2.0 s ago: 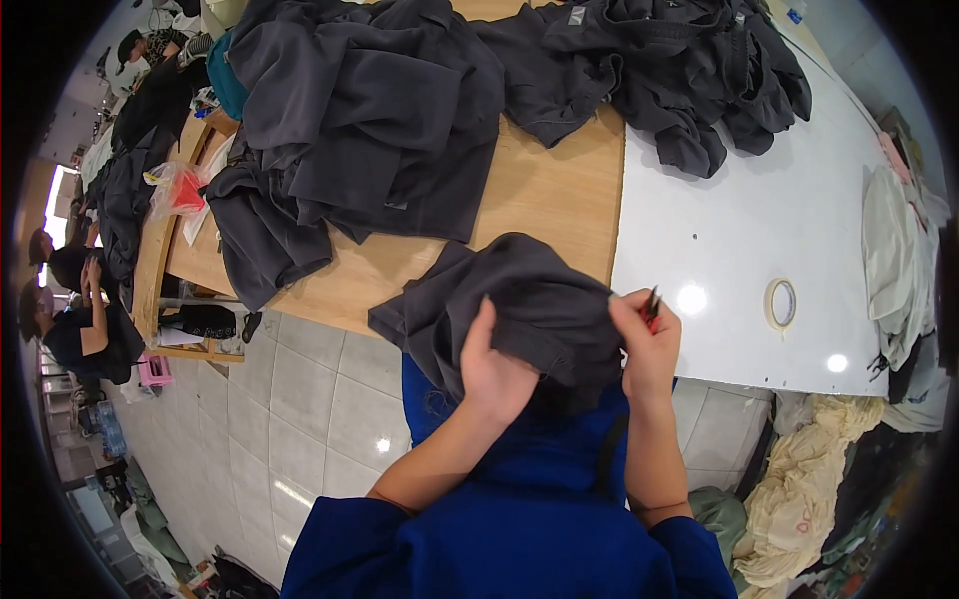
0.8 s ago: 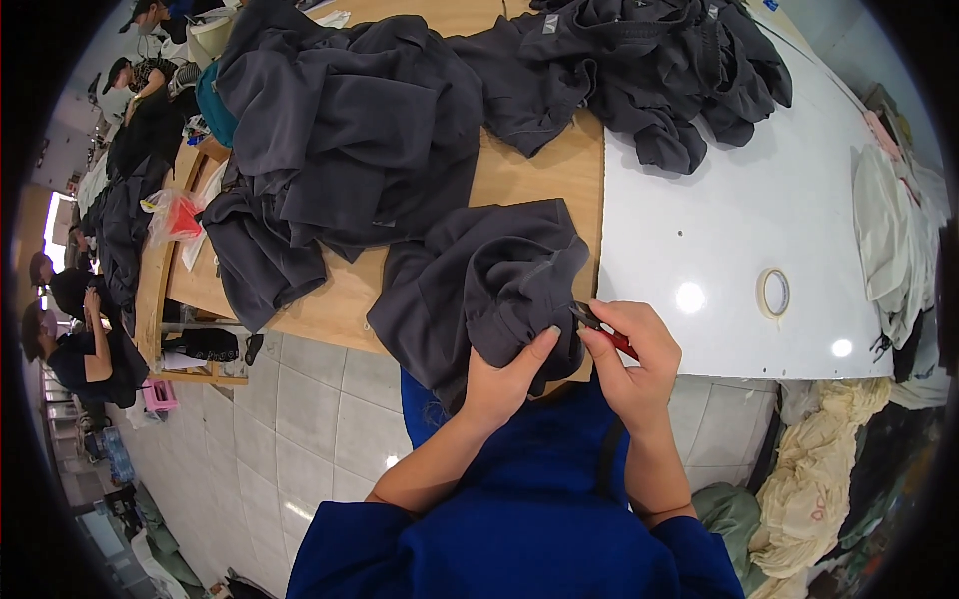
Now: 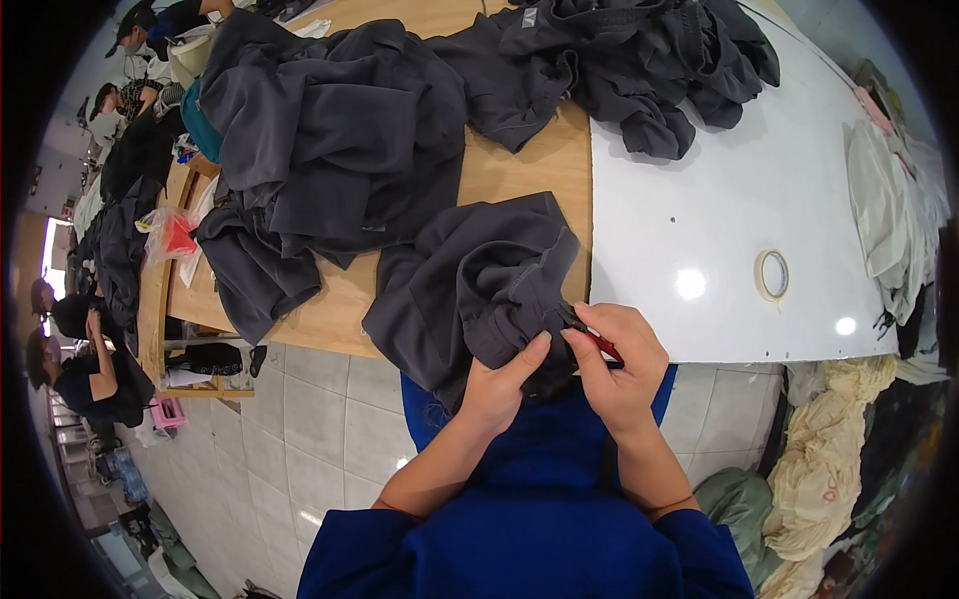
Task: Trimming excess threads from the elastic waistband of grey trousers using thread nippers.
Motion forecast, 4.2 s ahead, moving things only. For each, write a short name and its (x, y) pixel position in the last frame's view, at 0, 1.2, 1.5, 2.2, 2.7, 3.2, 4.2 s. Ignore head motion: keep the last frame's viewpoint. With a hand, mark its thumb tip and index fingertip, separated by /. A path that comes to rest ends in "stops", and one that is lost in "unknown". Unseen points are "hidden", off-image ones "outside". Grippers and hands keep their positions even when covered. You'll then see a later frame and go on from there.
red thread nippers: (596, 340) (577, 325) (575, 353) (581, 345) (581, 348) (582, 349) (596, 342)
left hand: (542, 342)/(542, 310) (495, 330)/(508, 295) (495, 344)/(522, 307) (509, 328)/(512, 294) (515, 336)/(522, 302) stops
right hand: (572, 333)/(582, 309) (574, 337)/(571, 300) (537, 351)/(539, 329) (555, 351)/(564, 323) (554, 351)/(557, 326) (556, 351)/(559, 330) (563, 352)/(576, 311)

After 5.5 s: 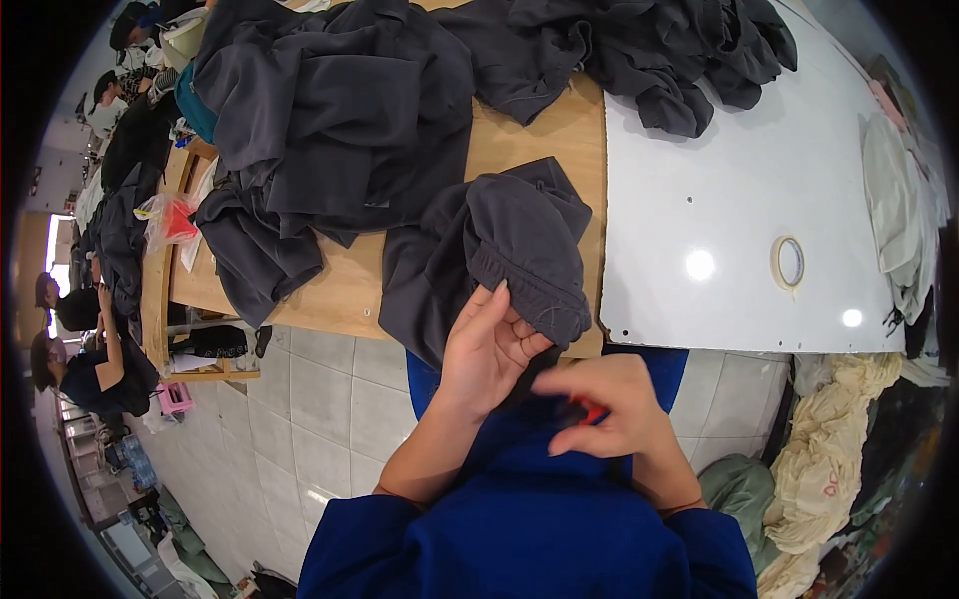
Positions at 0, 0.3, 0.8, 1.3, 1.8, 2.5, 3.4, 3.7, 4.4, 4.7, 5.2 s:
red thread nippers: (590, 410) (625, 338) (610, 342) (609, 343) (606, 347) (647, 359) (576, 441) (621, 367) (604, 351) stops
right hand: (547, 433)/(561, 381) (591, 347)/(615, 306) (594, 345)/(609, 314) (595, 349)/(610, 317) (595, 350)/(610, 321) (591, 365)/(622, 317) (551, 410)/(547, 397) (573, 393)/(601, 339) (574, 349)/(603, 321) (572, 352)/(603, 321) unknown

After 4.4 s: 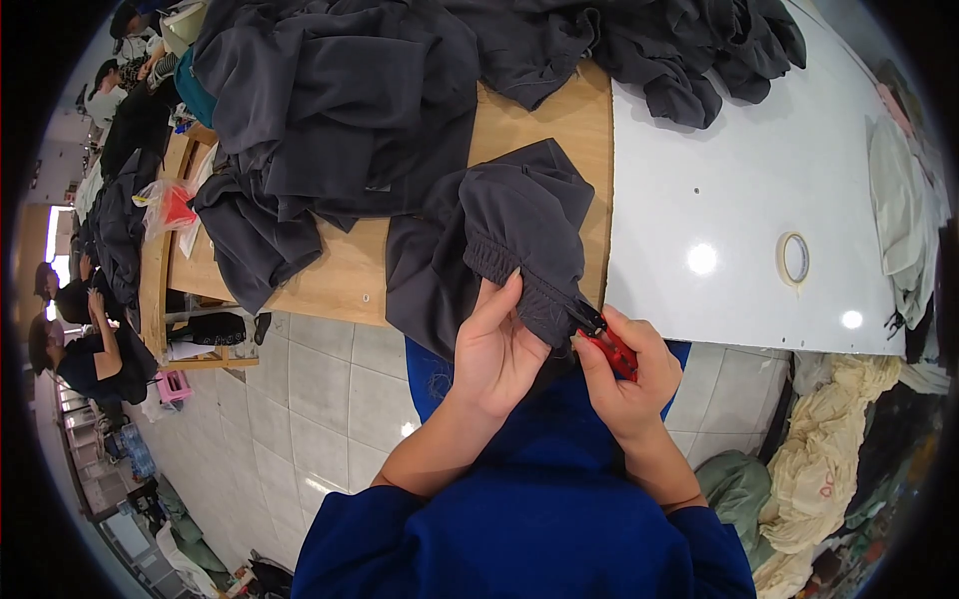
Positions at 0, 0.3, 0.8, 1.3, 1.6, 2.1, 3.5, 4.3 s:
dark grey trousers: (491, 249) (491, 249) (495, 248) (494, 248) (494, 249) (495, 249) (472, 221) (491, 250)
red thread nippers: (607, 341) (603, 343) (603, 345) (604, 347) (608, 353) (613, 356) (596, 401) (625, 339)
left hand: (501, 277)/(527, 241) (500, 279)/(528, 247) (502, 282)/(534, 254) (500, 284)/(533, 256) (501, 284)/(532, 255) (502, 284)/(537, 255) (453, 246)/(457, 197) (530, 305)/(545, 271)

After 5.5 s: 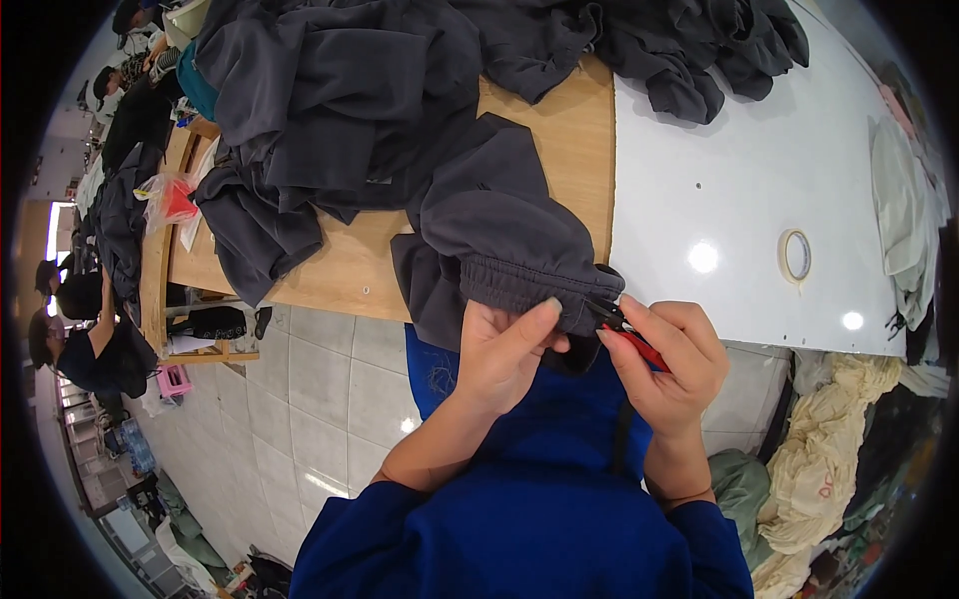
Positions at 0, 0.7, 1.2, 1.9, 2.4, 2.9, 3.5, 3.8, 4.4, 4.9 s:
red thread nippers: (631, 337) (636, 338) (634, 344) (633, 343) (634, 343) (638, 344) (599, 395) (574, 445) (606, 420) (678, 306)
left hand: (541, 307)/(543, 265) (553, 305)/(547, 256) (527, 288)/(544, 254) (528, 289)/(548, 257) (531, 289)/(550, 256) (534, 291)/(555, 258) (530, 277)/(581, 273) (516, 273)/(552, 255) (528, 288)/(547, 256) (566, 341)/(548, 238)
right hand: (604, 334)/(629, 301) (606, 330)/(626, 299) (610, 340)/(628, 306) (609, 339)/(628, 312) (605, 335)/(625, 305) (609, 337)/(629, 307) (582, 351)/(587, 344) (541, 425)/(551, 403) (557, 394)/(591, 388) (634, 335)/(657, 325)

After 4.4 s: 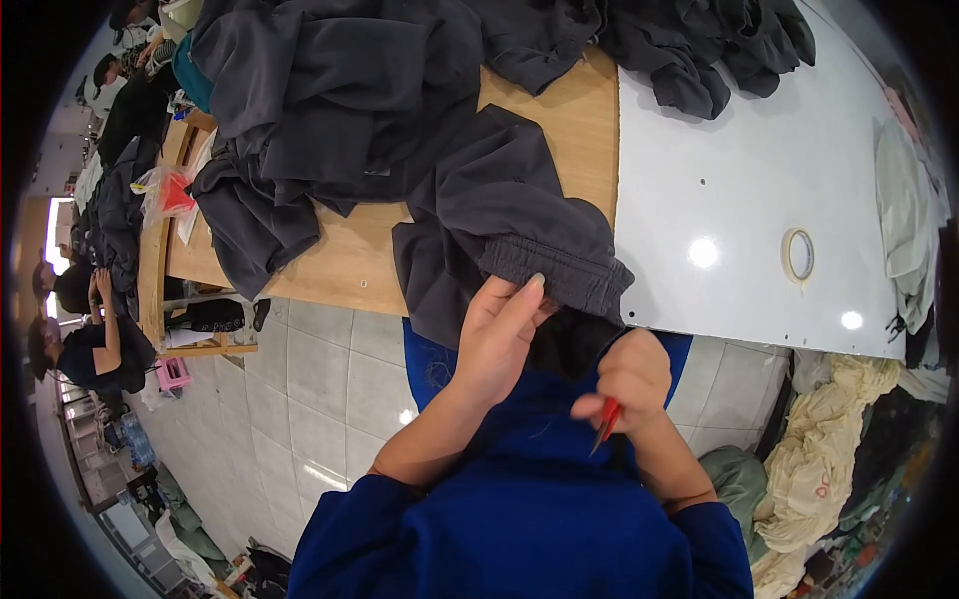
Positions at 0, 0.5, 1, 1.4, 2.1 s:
dark grey trousers: (501, 232) (503, 236) (518, 261) stops
red thread nippers: (607, 419) (682, 304) (704, 327) (644, 358) (736, 376)
left hand: (529, 283)/(549, 251) (568, 338)/(551, 232) (566, 336)/(574, 303) (586, 343)/(598, 314) (563, 362)/(569, 345)
right hand: (558, 392)/(592, 386) (637, 332)/(661, 323) (651, 294)/(648, 299) (593, 323)/(591, 311) (687, 365)/(658, 372)

